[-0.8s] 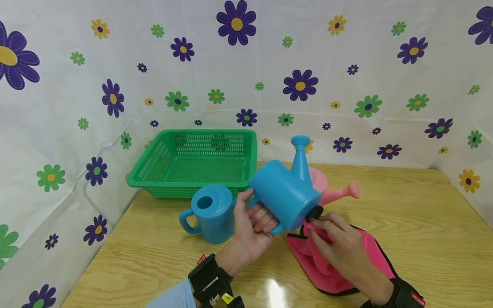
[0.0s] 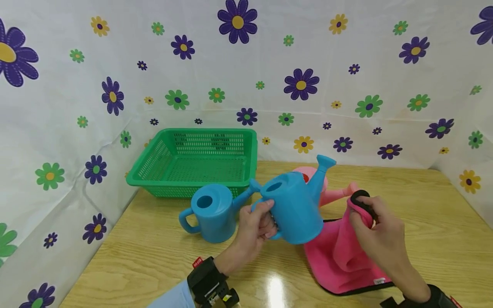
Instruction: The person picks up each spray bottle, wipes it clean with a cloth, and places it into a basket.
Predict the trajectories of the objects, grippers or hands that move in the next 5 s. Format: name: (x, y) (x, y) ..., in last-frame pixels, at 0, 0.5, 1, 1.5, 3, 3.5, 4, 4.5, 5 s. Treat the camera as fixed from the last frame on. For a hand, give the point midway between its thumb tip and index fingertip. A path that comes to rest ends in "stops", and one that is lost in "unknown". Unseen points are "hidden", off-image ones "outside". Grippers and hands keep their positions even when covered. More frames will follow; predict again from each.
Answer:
blue plastic watering can: (294, 208) (294, 214) (301, 225) (299, 223) (300, 228) (301, 230) (298, 226) (292, 217) (288, 213)
pink and black cloth: (347, 251) (377, 243) (366, 259) (364, 259) (360, 264) (360, 261) (360, 267) stops
left hand: (256, 210) (265, 225) (271, 238) (270, 237) (267, 242) (267, 244) (265, 240) (262, 232) (260, 228)
right hand: (339, 203) (344, 181) (295, 205) (291, 217) (304, 217) (306, 211) (306, 223) (302, 231) (306, 225)

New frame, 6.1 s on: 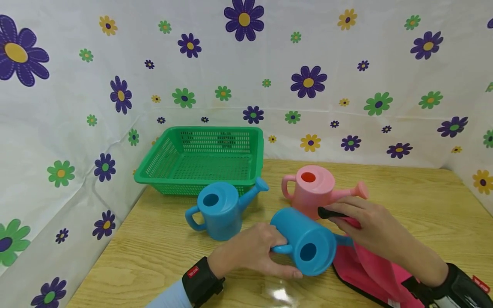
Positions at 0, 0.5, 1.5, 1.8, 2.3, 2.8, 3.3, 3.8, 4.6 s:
blue plastic watering can: (305, 241) (300, 238) (314, 249) (314, 250) (307, 239) (306, 232) (302, 228) (303, 231) (313, 250)
pink and black cloth: (371, 265) (387, 246) (364, 250) (362, 252) (370, 237) (367, 235) (365, 236) (367, 235) (369, 257)
left hand: (273, 257) (269, 255) (278, 263) (278, 263) (275, 258) (275, 255) (272, 252) (272, 254) (277, 267)
right hand: (315, 214) (338, 195) (289, 213) (288, 220) (289, 237) (295, 259) (297, 265) (299, 257) (307, 221)

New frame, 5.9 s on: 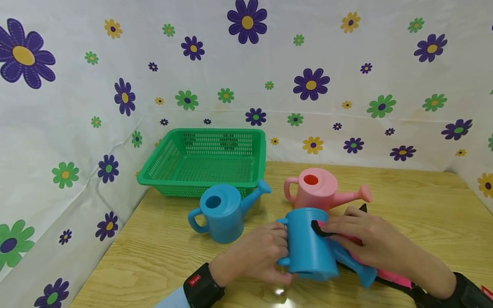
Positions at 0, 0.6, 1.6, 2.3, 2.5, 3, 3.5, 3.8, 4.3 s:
blue plastic watering can: (310, 244) (303, 231) (303, 233) (313, 247) (314, 247) (312, 244) (306, 235) stops
pink and black cloth: (373, 260) (353, 232) (348, 240) (370, 255) (371, 256) (370, 257) (358, 246) (350, 236) (353, 237)
left hand: (276, 262) (272, 252) (271, 254) (277, 266) (278, 266) (276, 264) (273, 255) stops
right hand: (313, 231) (315, 252) (317, 244) (324, 217) (326, 219) (326, 229) (322, 241) (324, 252) (328, 247)

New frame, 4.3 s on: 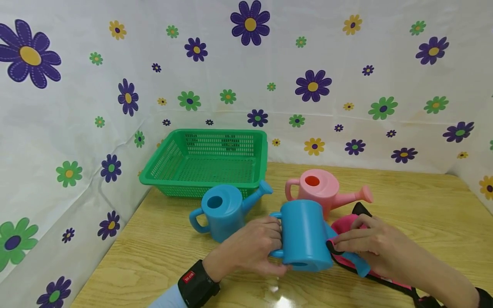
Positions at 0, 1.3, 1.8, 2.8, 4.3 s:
blue plastic watering can: (305, 235) (298, 233) (299, 232) (313, 244) (305, 236)
pink and black cloth: (354, 238) (356, 238) (358, 237) (358, 236) (367, 241)
right hand: (329, 248) (346, 250) (352, 251) (339, 249) (353, 245)

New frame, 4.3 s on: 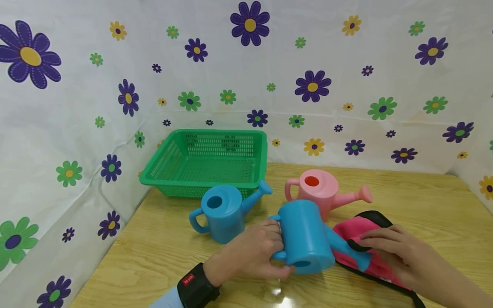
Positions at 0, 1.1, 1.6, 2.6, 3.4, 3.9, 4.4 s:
blue plastic watering can: (305, 236) (173, 150) (185, 160) stops
blue plastic watering can: (223, 213) (223, 213) (223, 213) (223, 213) (223, 213) (229, 219) (251, 224)
pink and black cloth: (367, 241) (370, 252) (370, 252) (370, 252) (370, 252) (380, 251) hidden
left hand: (275, 256) (164, 163) (173, 162) (171, 160) (206, 198) (208, 212) (219, 208)
right hand: (353, 245) (363, 245) (364, 245) (365, 245) (364, 243) (387, 224) unknown

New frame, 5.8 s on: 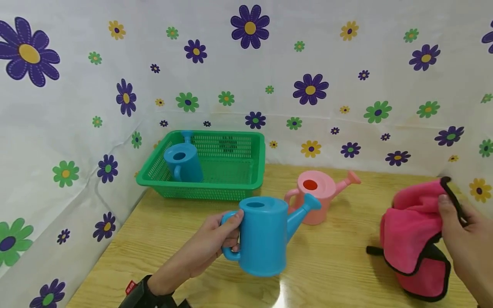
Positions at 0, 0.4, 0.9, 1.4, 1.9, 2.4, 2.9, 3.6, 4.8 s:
blue plastic watering can: (263, 236) (272, 237) (289, 232) (302, 235) (304, 235) (305, 225) (298, 216) (296, 217) (298, 240)
pink and black cloth: (414, 237) (348, 246) (330, 259) (335, 261) (340, 262) (342, 266) (348, 270) (349, 269) (335, 260)
left hand: (229, 218) (238, 218) (256, 211) (273, 212) (277, 214) (273, 208) (262, 201) (259, 202) (262, 217)
right hand: (408, 202) (329, 236) (306, 228) (304, 224) (303, 232) (299, 247) (292, 265) (293, 266) (305, 236)

